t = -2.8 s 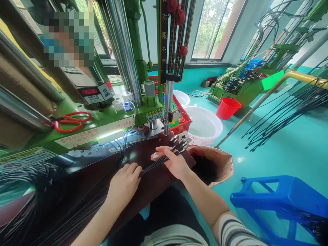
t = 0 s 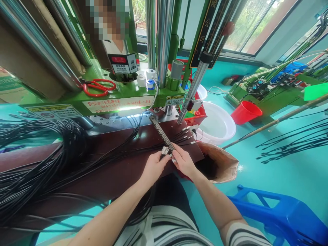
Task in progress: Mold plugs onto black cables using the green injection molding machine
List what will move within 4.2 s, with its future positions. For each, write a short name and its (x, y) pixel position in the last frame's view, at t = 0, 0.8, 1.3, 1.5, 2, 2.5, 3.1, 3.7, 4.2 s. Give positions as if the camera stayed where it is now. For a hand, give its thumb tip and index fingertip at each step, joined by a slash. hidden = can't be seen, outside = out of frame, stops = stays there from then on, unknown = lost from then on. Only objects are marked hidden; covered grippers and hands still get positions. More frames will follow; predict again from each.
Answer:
metal plug holder bar: (163, 135) (164, 134) (163, 134) (165, 133) (161, 137) (160, 137) (158, 140) (159, 138) (157, 141)
left hand: (172, 154)/(168, 159) (170, 151)/(166, 157) (161, 145)/(162, 149) (157, 143)/(157, 147) (166, 149)/(160, 154) (158, 144)/(154, 149) (159, 146)/(153, 152) (144, 140)/(144, 147) (153, 143)/(148, 154)

